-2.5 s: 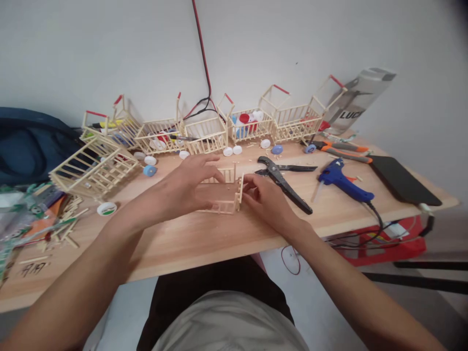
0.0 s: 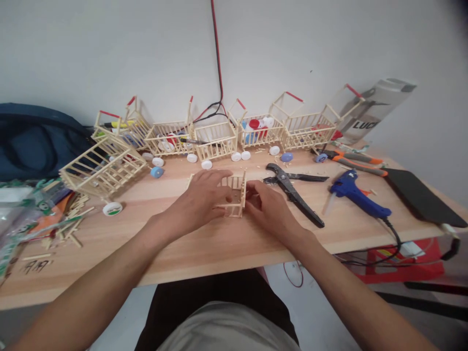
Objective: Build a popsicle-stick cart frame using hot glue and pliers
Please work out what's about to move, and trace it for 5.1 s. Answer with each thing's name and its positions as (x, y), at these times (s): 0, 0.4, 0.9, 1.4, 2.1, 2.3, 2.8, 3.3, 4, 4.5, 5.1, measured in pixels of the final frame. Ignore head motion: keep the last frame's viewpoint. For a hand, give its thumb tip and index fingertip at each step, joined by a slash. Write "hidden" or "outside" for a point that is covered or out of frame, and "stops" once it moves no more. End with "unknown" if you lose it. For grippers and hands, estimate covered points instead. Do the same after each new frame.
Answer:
three-sided wooden stick cart frame: (222, 194) (220, 194) (221, 194) (210, 199) (215, 198) (215, 196) (221, 196) (225, 193) (222, 193) (218, 193) (218, 192)
left hand: (226, 208)/(235, 199) (226, 210)/(232, 203) (226, 207)/(233, 200) (192, 183)/(204, 170) (195, 208)/(192, 176) (195, 207)/(191, 177) (226, 215)/(229, 182) (229, 214)/(239, 183) (235, 213)/(241, 196) (234, 207)/(241, 198) (234, 207)/(241, 202)

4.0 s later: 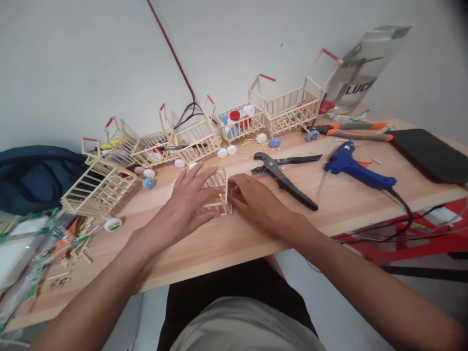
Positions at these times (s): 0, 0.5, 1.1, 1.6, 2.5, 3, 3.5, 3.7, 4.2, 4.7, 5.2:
three-sided wooden stick cart frame: (205, 194) (201, 194) (201, 194) (201, 194) (201, 195) (201, 196) (201, 198) (201, 197) (201, 197) (197, 199) (197, 199)
left hand: (218, 212)/(224, 194) (218, 205)/(226, 195) (218, 205)/(226, 199) (219, 205)/(225, 200) (220, 207)/(228, 198) (207, 181)/(212, 169) (217, 174)/(222, 175) (218, 174)/(222, 177) (223, 175)/(223, 179) (189, 162)/(199, 164) (190, 181)/(197, 172)

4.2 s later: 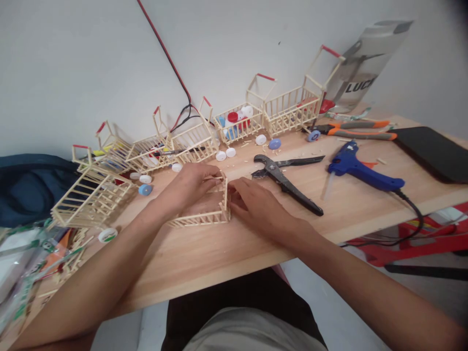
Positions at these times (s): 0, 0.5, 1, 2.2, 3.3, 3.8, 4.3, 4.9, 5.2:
small wooden ladder-like stick panel: (226, 198) (226, 198) (226, 198) (223, 201) (189, 240) (193, 249) (201, 249) (219, 255) (216, 247)
three-sided wooden stick cart frame: (200, 205) (195, 207) (195, 207) (195, 205) (170, 217) (159, 219) stops
left hand: (222, 181)/(223, 185) (186, 169)/(197, 170) (187, 188)/(195, 178) (189, 221)/(199, 217) (152, 226)/(167, 223) (133, 263)/(135, 246) (190, 259)/(195, 254) (204, 258)/(202, 236) (204, 251)/(203, 224)
right hand: (231, 202)/(228, 197) (229, 204)/(228, 197) (228, 206)/(227, 197) (228, 195)/(230, 197) (203, 229)/(204, 233) (204, 239)/(204, 240) (215, 245)/(218, 244) (379, 183)/(378, 173) (314, 226)/(305, 214)

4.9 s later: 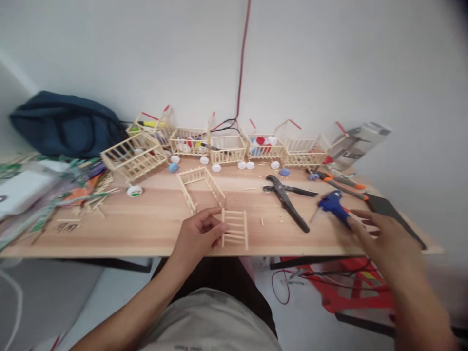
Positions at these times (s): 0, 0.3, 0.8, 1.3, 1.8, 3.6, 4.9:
small wooden ladder-like stick panel: (235, 228) (241, 219) (249, 218) (251, 220) (253, 225) (244, 211) (259, 209)
black cutting pliers: (286, 198) (286, 198) (286, 198) (286, 198) (286, 198) hidden (306, 206)
left hand: (227, 225)/(221, 213) (236, 216)/(230, 203) (246, 218)/(240, 201) (248, 217)/(244, 202) (247, 219)/(245, 207) (240, 212)/(227, 201) (250, 215)/(247, 204)
right hand: (347, 218)/(348, 213) (305, 227)/(298, 222) (261, 237)/(260, 246) (264, 237)/(265, 247) (260, 246)/(259, 240) unknown

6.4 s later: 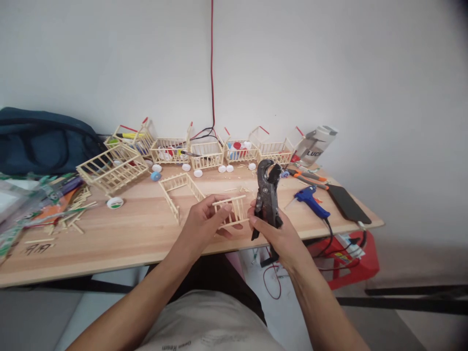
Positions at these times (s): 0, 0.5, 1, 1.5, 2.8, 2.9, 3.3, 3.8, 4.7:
small wooden ladder-like stick panel: (231, 211) (222, 206) (224, 210) (226, 209) (208, 242) (198, 237) (200, 227) (196, 227) (189, 220)
black cutting pliers: (266, 202) (252, 214) (246, 216) (245, 215) (261, 192) (259, 195) (259, 196) (261, 201) (261, 201)
left hand: (237, 207)/(233, 204) (221, 197)/(223, 199) (224, 199)/(226, 204) (223, 199)/(228, 204) (207, 239)/(210, 235) (198, 234)/(198, 230) (196, 228)/(196, 226) (195, 229)/(199, 226) (171, 231)/(169, 216)
right hand: (251, 215)/(253, 206) (266, 212)/(239, 225) (255, 219)/(242, 232) (251, 220)/(243, 233) (255, 204)/(266, 193) (254, 204)/(266, 191) (253, 205)/(262, 185) (213, 223)/(208, 218) (206, 213)/(204, 212)

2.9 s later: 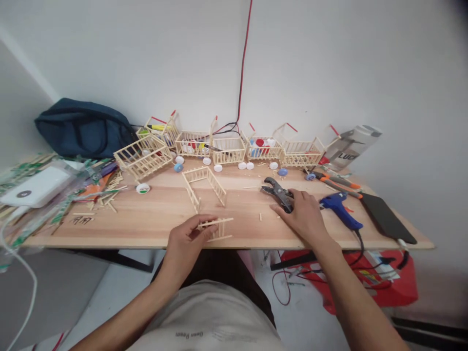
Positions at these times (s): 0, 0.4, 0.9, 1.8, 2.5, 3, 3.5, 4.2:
small wooden ladder-like stick panel: (217, 229) (219, 220) (215, 220) (208, 211) (208, 203) (211, 207) (210, 206) (208, 207)
left hand: (217, 227)/(217, 223) (215, 220)/(214, 218) (214, 221)/(217, 218) (190, 220)/(190, 205) (195, 215)/(195, 217) (195, 214)/(197, 215) (195, 212)/(197, 213) (193, 213)/(194, 212)
right hand: (274, 204)/(288, 192) (273, 204)/(284, 184) (233, 217)/(227, 212) (225, 207)/(222, 206) (228, 203)/(224, 198) (225, 204)/(221, 200) stops

